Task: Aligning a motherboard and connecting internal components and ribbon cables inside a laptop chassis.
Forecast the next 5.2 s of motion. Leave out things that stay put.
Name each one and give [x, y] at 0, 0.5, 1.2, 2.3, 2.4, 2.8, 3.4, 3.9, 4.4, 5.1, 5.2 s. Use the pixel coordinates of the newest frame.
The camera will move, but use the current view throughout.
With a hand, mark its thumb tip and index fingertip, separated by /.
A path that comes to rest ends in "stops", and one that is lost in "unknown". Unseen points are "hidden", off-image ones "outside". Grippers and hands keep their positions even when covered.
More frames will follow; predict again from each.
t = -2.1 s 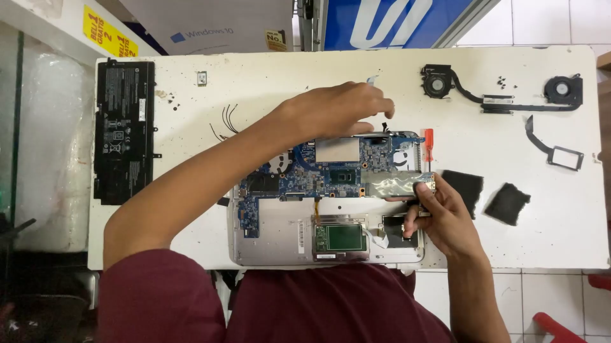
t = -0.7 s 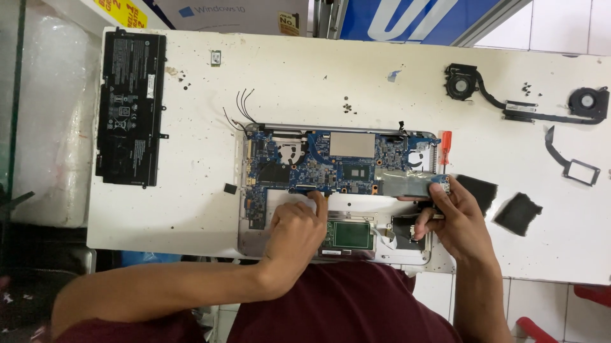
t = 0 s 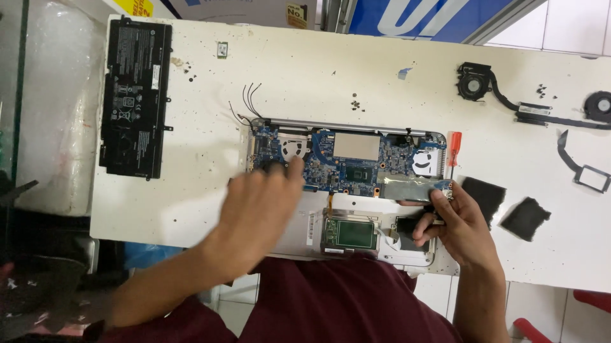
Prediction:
left hand: [271, 187]/[293, 157] [252, 184]/[242, 155] [257, 195]/[243, 167] [257, 152]/[241, 133] [256, 144]/[246, 131] [271, 149]/[258, 144] [314, 133]/[322, 133] [297, 131]/[314, 131] [299, 116]/[296, 128] [360, 140]/[362, 128] [368, 142]/[368, 134]
right hand: [434, 193]/[423, 191] [426, 196]/[432, 207] [429, 201]/[432, 186] [432, 205]/[443, 190] [434, 206]/[443, 197] [432, 203]/[440, 191] [436, 207]/[442, 198] [435, 209]/[442, 197] [433, 209]/[442, 198] [432, 203]/[442, 187] [432, 203]/[441, 185]

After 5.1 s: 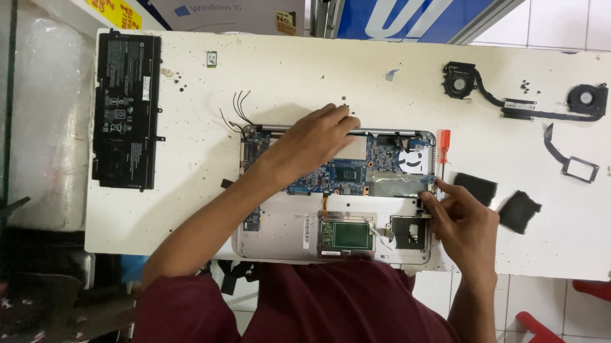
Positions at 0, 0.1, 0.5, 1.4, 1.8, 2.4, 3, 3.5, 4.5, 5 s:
left hand: [351, 140]/[353, 129] [360, 142]/[359, 134] [371, 133]/[369, 130] [404, 197]/[408, 177] [396, 197]/[413, 176] [400, 201]/[422, 169] [267, 194]/[239, 151] [256, 192]/[233, 160] stops
right hand: [424, 200]/[433, 184] [425, 199]/[433, 182] [427, 199]/[437, 190] [428, 221]/[442, 192] [429, 223]/[441, 193] [430, 207]/[438, 195] [420, 207]/[435, 199] [419, 206]/[436, 201] [415, 205]/[424, 200] [417, 211]/[426, 191]

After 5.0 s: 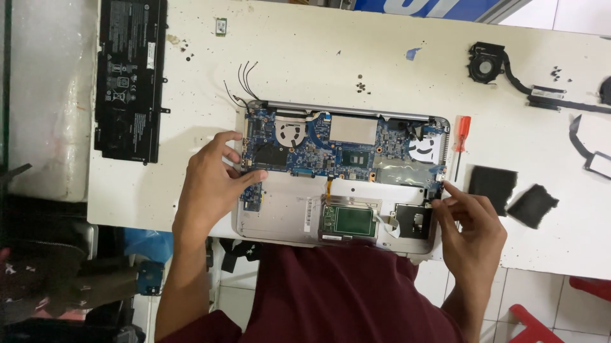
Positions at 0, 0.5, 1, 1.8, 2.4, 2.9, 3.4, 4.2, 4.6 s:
left hand: [266, 174]/[243, 139] [266, 171]/[243, 137] [267, 171]/[243, 135] [303, 134]/[302, 126] [255, 159]/[241, 132] [257, 158]/[243, 135] [255, 159]/[243, 135] [260, 183]/[241, 134] [259, 182]/[244, 135]
right hand: [434, 203]/[445, 183] [426, 200]/[446, 179] [436, 201]/[447, 181] [434, 192]/[452, 186] [435, 186]/[449, 172] [427, 185]/[447, 174] [423, 186]/[442, 179] [446, 188]/[452, 173] [450, 191]/[452, 171]

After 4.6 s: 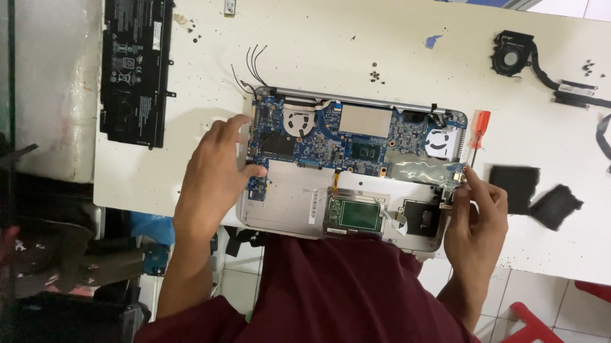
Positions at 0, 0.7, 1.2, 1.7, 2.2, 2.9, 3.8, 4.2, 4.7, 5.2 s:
left hand: [264, 172]/[250, 122] [355, 181]/[365, 164] [421, 185]/[456, 170] [425, 182]/[437, 173] [396, 178]/[400, 150] [395, 182]/[420, 136] [401, 185]/[432, 131] [396, 186]/[426, 135] stops
right hand: [463, 190]/[467, 168] [461, 200]/[485, 178] [455, 207]/[481, 186] [455, 213]/[485, 184] [479, 147]/[478, 131] [463, 127]/[455, 116] [454, 125]/[445, 115] [457, 121]/[450, 110] [445, 121]/[436, 115] [457, 107]/[450, 102]

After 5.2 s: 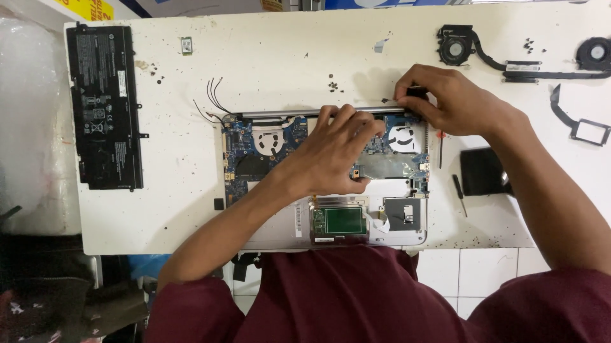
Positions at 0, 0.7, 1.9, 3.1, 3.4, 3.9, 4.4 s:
left hand: [365, 186]/[380, 134] [368, 181]/[376, 138] [317, 132]/[307, 119] [281, 131]/[274, 123] [275, 120]/[271, 120] [261, 103]/[264, 96] [180, 61]/[202, 49]
right hand: [405, 102]/[398, 97] [421, 118]/[427, 86] [405, 136]/[403, 130] [351, 120]/[350, 114] [348, 118]/[350, 114] [352, 119]/[356, 115] [372, 184]/[362, 126]

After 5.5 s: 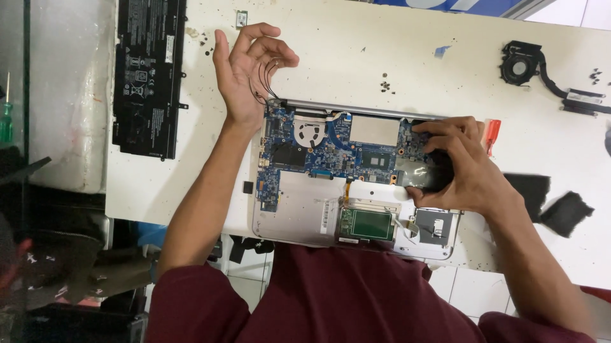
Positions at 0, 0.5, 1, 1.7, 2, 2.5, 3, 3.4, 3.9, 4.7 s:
blue laptop motherboard: [365, 156] [365, 157] [365, 159] [364, 161] [364, 160] [364, 157] [372, 155] [372, 158] [372, 160] [376, 162]
left hand: [218, 38]/[278, 36] [219, 41]/[273, 39] [223, 40]/[275, 39] [220, 48]/[262, 46] [256, 71]/[247, 62] [280, 200]/[258, 163] [289, 198]/[260, 168] [318, 177]/[302, 138] [431, 208]/[462, 190] [440, 174]/[467, 180]
right hand: [406, 195]/[427, 153] [403, 195]/[422, 154] [401, 197]/[417, 152] [391, 196]/[414, 149] [417, 186]/[439, 150] [449, 180]/[466, 160] [463, 190]/[474, 165] [468, 201]/[480, 175] [470, 210]/[482, 189] [474, 212]/[492, 205]

